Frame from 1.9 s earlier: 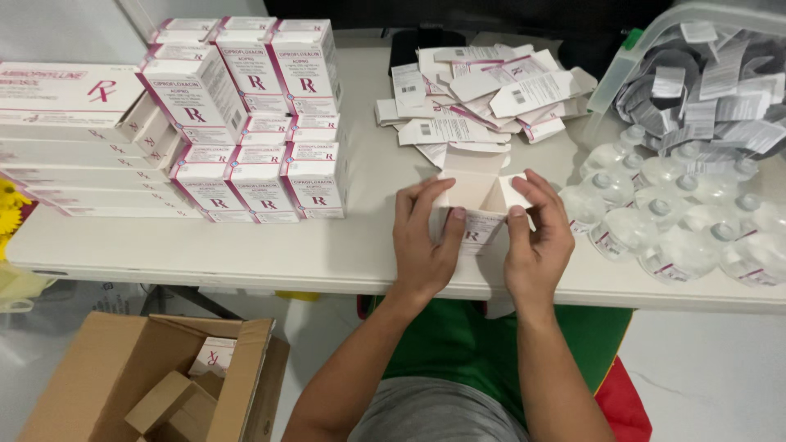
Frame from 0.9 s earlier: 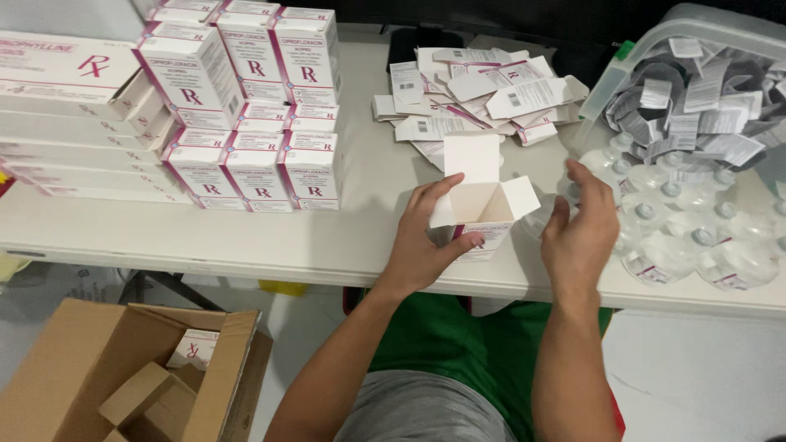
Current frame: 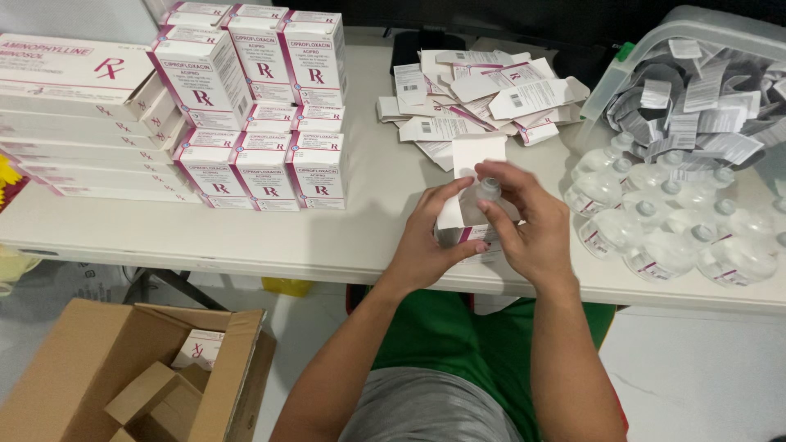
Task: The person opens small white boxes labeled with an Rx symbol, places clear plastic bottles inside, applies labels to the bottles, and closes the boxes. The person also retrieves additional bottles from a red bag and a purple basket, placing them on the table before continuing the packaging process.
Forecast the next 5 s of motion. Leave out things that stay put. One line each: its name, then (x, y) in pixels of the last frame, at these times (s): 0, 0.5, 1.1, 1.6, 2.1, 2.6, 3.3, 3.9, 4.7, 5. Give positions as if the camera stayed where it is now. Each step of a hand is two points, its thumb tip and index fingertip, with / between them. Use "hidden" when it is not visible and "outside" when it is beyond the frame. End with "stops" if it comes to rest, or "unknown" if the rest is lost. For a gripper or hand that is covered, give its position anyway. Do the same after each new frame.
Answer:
small white and pink Rx box: (476, 226) (487, 228) (484, 224) (486, 228) (487, 230) (487, 233) (488, 239) (485, 224) (244, 69) (270, 75)
left hand: (487, 250)/(470, 180) (487, 250)/(460, 171) (480, 240)/(459, 182) (482, 243)/(473, 205) (483, 242)/(479, 213) (480, 239)/(475, 200) (475, 235)/(483, 213) (473, 241)/(476, 223) (252, 111)/(203, 55) (325, 132)/(303, 91)
right hand: (489, 201)/(496, 166) (524, 214)/(550, 175) (492, 219)/(536, 195) (499, 231)/(518, 208) (525, 234)/(504, 213) (519, 236)/(508, 206) (518, 233)/(506, 216) (481, 240)/(510, 212) (266, 112)/(288, 62) (329, 149)/(339, 105)

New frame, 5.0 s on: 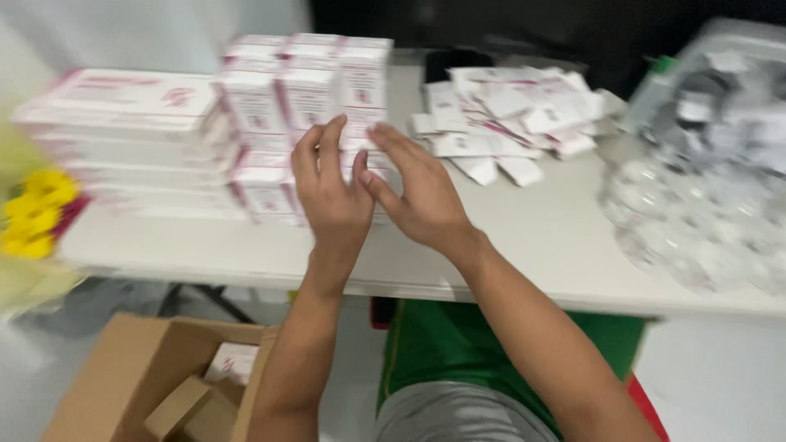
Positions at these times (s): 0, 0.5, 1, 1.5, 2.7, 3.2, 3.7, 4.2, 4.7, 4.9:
small white and pink Rx box: (309, 101) (309, 101) (309, 101) (309, 101) (285, 116) (408, 170) (522, 237) (524, 237) (535, 251) (548, 271)
flat unfolded Rx carton: (496, 166) (496, 166) (484, 165) hidden (532, 186) stops
left hand: (360, 160)/(342, 125) (527, 264)/(535, 250) (496, 183)/(498, 169) (516, 142)/(521, 120) (328, 119)/(289, 76) (429, 198)/(408, 160) (534, 264)/(569, 231) (536, 263)/(571, 237) (558, 276)/(560, 238) (564, 297)/(533, 268)
right hand: (367, 177)/(374, 135) (526, 267)/(528, 254) (526, 243)/(529, 225) (525, 243)/(527, 225) (530, 238)/(531, 227) (537, 239)/(545, 218) (547, 253)/(558, 243) (559, 256)/(577, 238) (590, 257)/(609, 253) (595, 263)/(599, 255)

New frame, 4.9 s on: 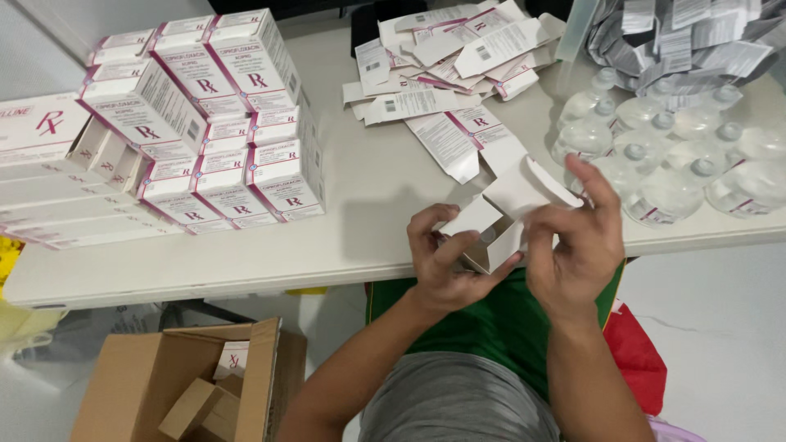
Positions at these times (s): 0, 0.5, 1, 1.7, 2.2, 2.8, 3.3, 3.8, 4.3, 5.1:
small white and pink Rx box: (491, 233) (486, 263) (445, 209) (448, 195) (450, 196) (452, 192) (445, 197) (468, 208) (468, 208) (444, 210)
clear plastic bottle: hidden (476, 272) (446, 195) (449, 181) (452, 181) (447, 178) (445, 180) (454, 174) hidden hidden
folded printed paper leaflet: hidden hidden hidden hidden hidden hidden outside (705, 0) (408, 202) (440, 184)
left hand: (516, 256)/(471, 233) (498, 279)/(476, 261) (469, 217)/(438, 177) (471, 214)/(418, 173) (464, 211)/(415, 178) (466, 219)/(381, 169) (462, 222)/(382, 176) (439, 233)/(379, 206) (431, 213)/(406, 166) (437, 189)/(435, 175)
right hand: (542, 218)/(542, 210) (496, 278)/(508, 261) (482, 187)/(475, 159) (488, 181)/(483, 158) (493, 192)/(496, 161) (715, 40)/(707, 17) (766, 57)/(780, 16) (767, 57)/outside (452, 195)/(462, 154) (457, 176)/(464, 169)

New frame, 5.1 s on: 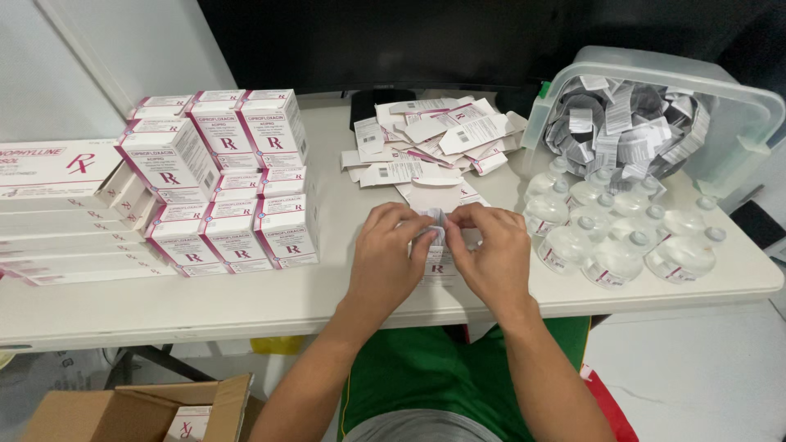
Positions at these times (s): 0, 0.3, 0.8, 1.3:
left hand: (432, 234)/(430, 222) (437, 239)/(433, 228) (403, 232)/(363, 200) (409, 226)/(397, 200)
right hand: (448, 225)/(455, 219) (447, 224)/(453, 222) (475, 227)/(506, 204) (458, 221)/(489, 198)

